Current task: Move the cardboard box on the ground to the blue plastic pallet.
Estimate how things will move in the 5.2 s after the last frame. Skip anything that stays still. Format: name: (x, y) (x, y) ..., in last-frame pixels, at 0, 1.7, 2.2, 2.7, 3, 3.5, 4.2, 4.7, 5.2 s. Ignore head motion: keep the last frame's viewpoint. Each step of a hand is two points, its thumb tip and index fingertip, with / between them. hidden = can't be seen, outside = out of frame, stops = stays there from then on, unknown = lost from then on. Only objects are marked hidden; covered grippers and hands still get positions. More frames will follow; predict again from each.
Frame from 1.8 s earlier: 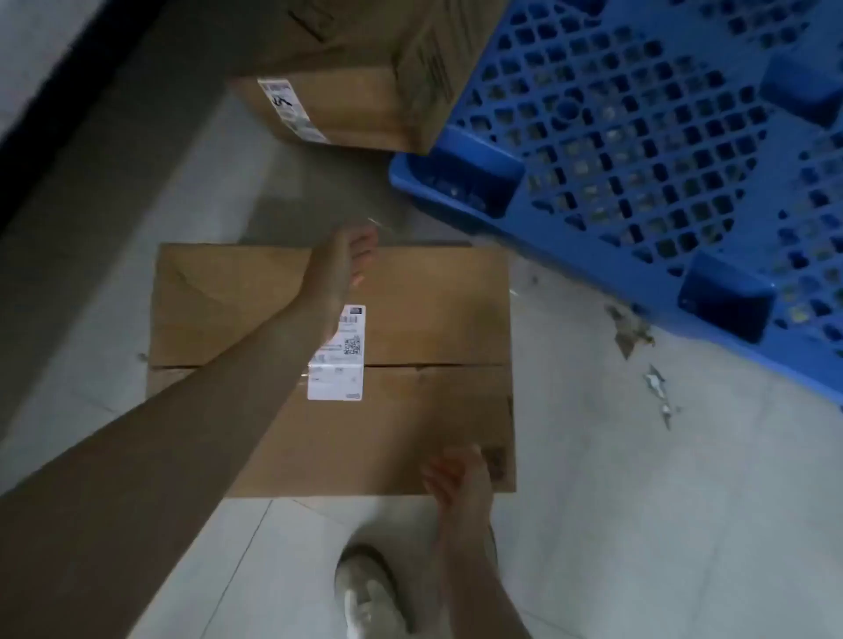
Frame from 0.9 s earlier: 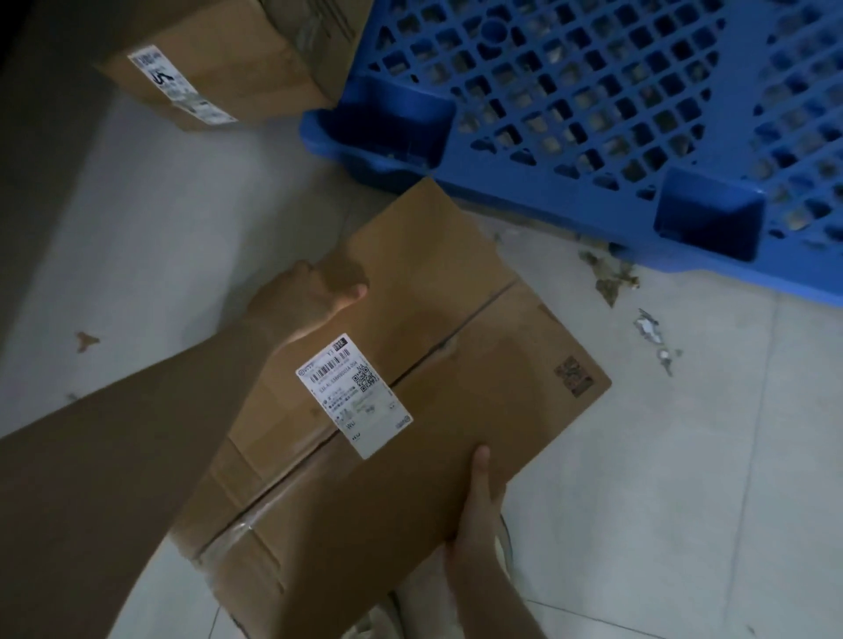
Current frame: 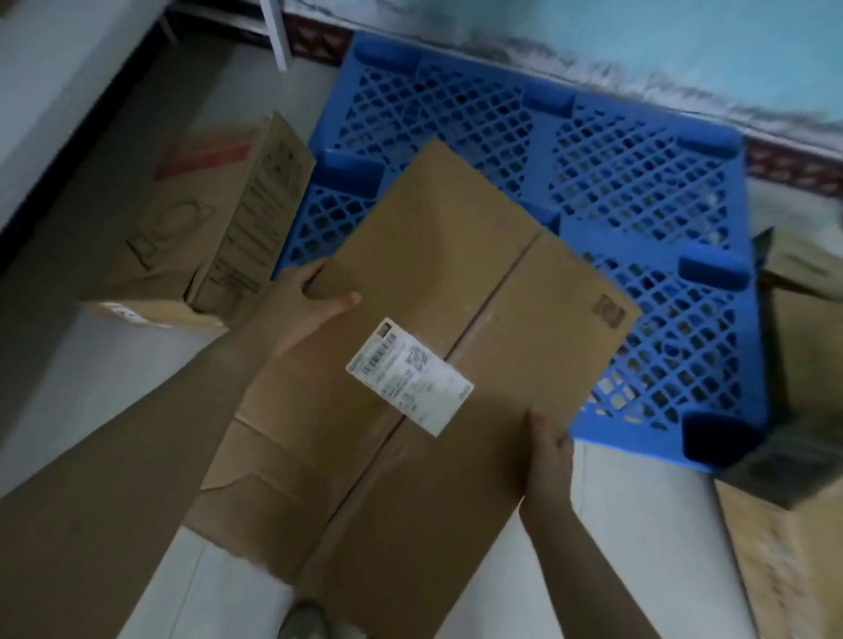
large cardboard box with label and QR code: (406, 395) (459, 250) stops
induction cooker box with red print: (211, 224) (211, 224) (211, 224) (219, 239) (231, 228) (310, 156) (450, 198) (451, 181) (451, 181)

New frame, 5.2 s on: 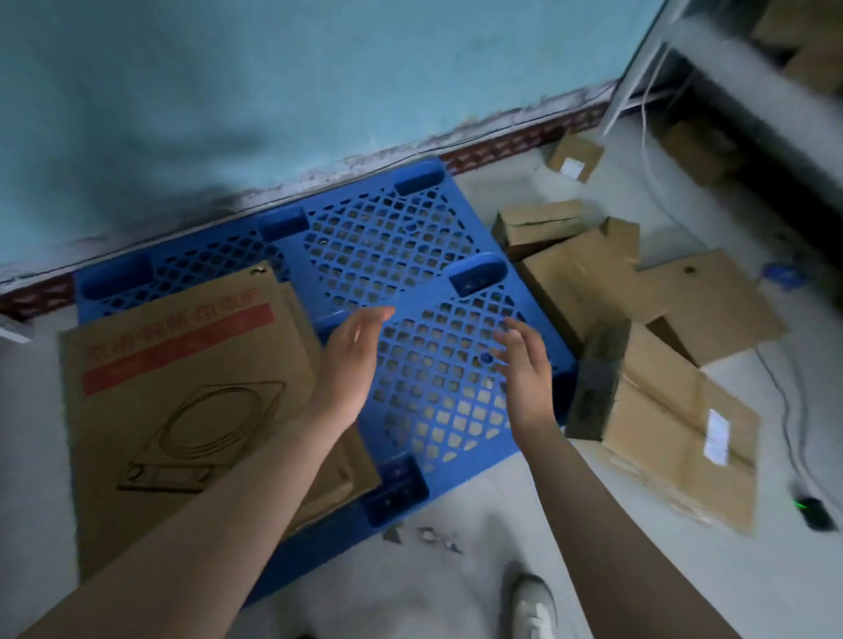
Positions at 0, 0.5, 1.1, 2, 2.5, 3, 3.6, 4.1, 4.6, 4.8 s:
taped cardboard box with yellow-marked label: (672, 422) (672, 422) (672, 422) (654, 440) (625, 364) (466, 353) (414, 377) (415, 382) (402, 359) (397, 364)
left hand: (382, 309)/(399, 307) (717, 295)/(719, 298) (762, 346)/(754, 347) (732, 385)/(727, 344) (628, 305)/(583, 288) (421, 326)/(378, 330) (396, 343)/(363, 335) (369, 385)/(342, 409) (359, 365)/(325, 379) (359, 367)/(324, 386)
right hand: (508, 329)/(500, 320) (842, 357)/(824, 349) (746, 434)/(745, 451) (750, 483)/(728, 497) (748, 343)/(752, 348) (529, 292)/(536, 283) (436, 310)/(439, 296) (440, 329)/(458, 322) (433, 322)/(450, 312) (433, 327)/(448, 317)

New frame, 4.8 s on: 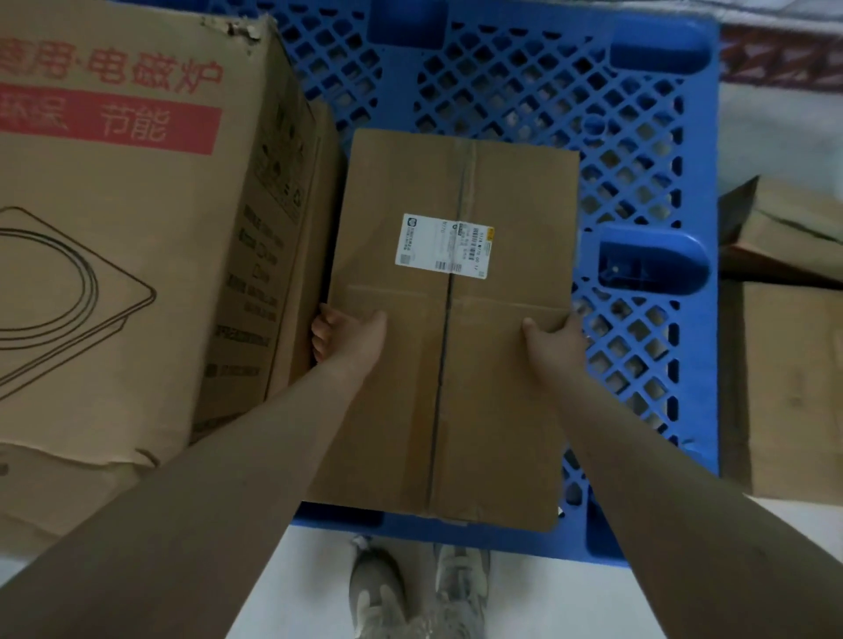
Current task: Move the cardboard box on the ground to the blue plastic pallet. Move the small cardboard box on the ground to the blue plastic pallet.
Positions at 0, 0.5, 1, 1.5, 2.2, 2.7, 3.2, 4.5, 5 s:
taped cardboard box with yellow-marked label: (448, 323) (424, 315) stops
flat Huawei cardboard box: outside outside outside outside outside outside outside (595, 387) (463, 370)
left hand: (378, 312)/(317, 308) (565, 200)/(574, 216) outside outside outside outside outside (517, 336)/(419, 314) (361, 321)/(294, 304)
right hand: (530, 315)/(565, 312) (718, 309)/(683, 306) outside outside outside outside outside outside (617, 382)/(645, 367)

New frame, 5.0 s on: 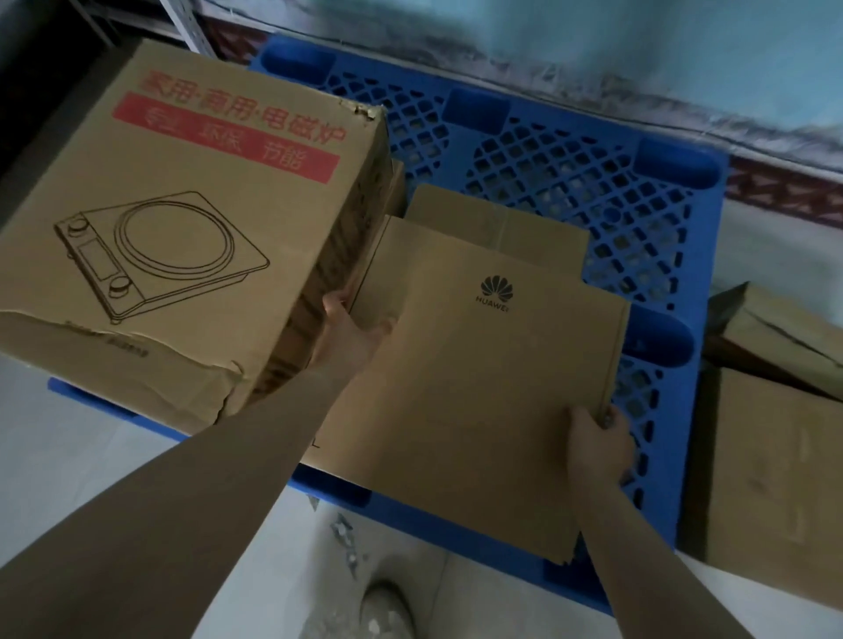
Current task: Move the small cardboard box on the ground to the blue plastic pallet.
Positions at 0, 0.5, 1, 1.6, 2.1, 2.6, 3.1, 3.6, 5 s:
flat Huawei cardboard box: (464, 382) (455, 382) (443, 380) stops
small plain cardboard box: outside outside outside outside outside outside outside outside (470, 183)
left hand: (395, 316)/(348, 295) (382, 326)/(331, 303) (547, 284)/(554, 283) outside outside outside outside outside (497, 201)/(455, 199)
right hand: (581, 406)/(609, 404) (567, 398)/(605, 402) (720, 385)/(710, 376) outside outside outside outside outside (531, 161)/(515, 151)

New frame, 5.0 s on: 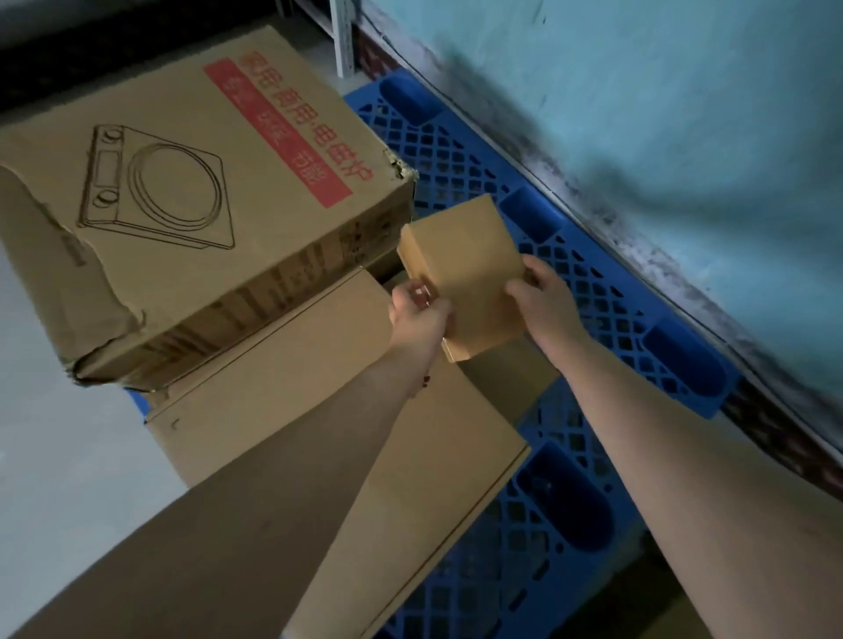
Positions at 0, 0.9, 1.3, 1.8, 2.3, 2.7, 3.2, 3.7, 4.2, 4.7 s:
small plain cardboard box: (464, 274) (427, 278) (413, 274) stops
small cardboard box with white label: outside outside outside outside outside outside outside outside outside (730, 457)
left hand: (454, 304)/(426, 281) (415, 292)/(405, 278) (489, 274)/(507, 261) outside outside outside outside outside outside outside
right hand: (508, 286)/(499, 270) (470, 265)/(477, 245) (536, 288)/(534, 271) outside outside outside outside outside outside outside

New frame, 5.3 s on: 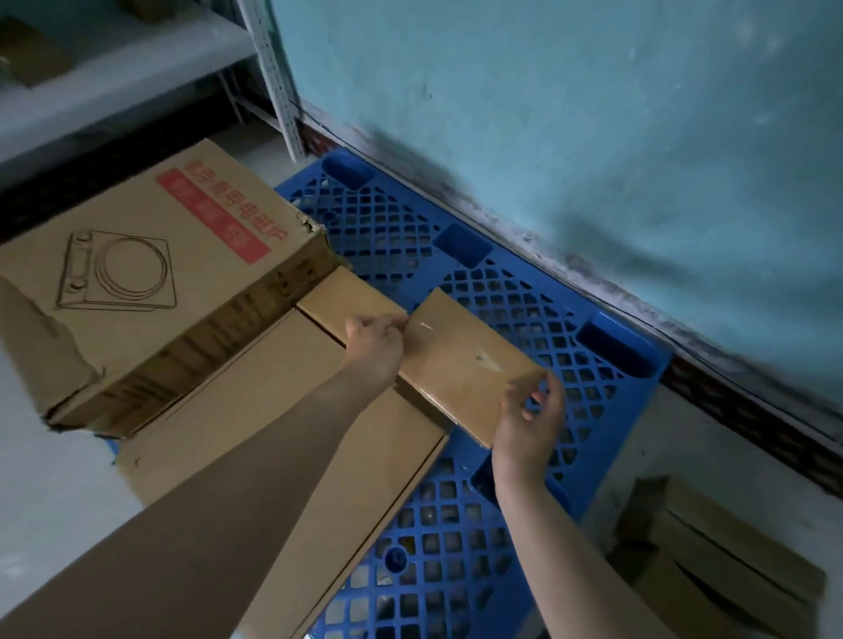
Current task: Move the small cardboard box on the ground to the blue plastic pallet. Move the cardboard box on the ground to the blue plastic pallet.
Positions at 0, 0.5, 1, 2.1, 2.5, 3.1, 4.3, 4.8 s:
small cardboard box with white label: (468, 365) (445, 375) (448, 375) (428, 363) (428, 363) (428, 363) hidden hidden
square Chando cardboard box: (665, 599) (665, 599) (665, 599) (665, 599) outside outside hidden (148, 375)
left hand: (384, 324)/(404, 310) (412, 364)/(406, 351) (395, 351)/(406, 342) outside outside/(602, 614) outside/(730, 621) unknown
right hand: (513, 383)/(546, 368) (467, 383)/(491, 372) (469, 387)/(499, 382) outside outside outside unknown

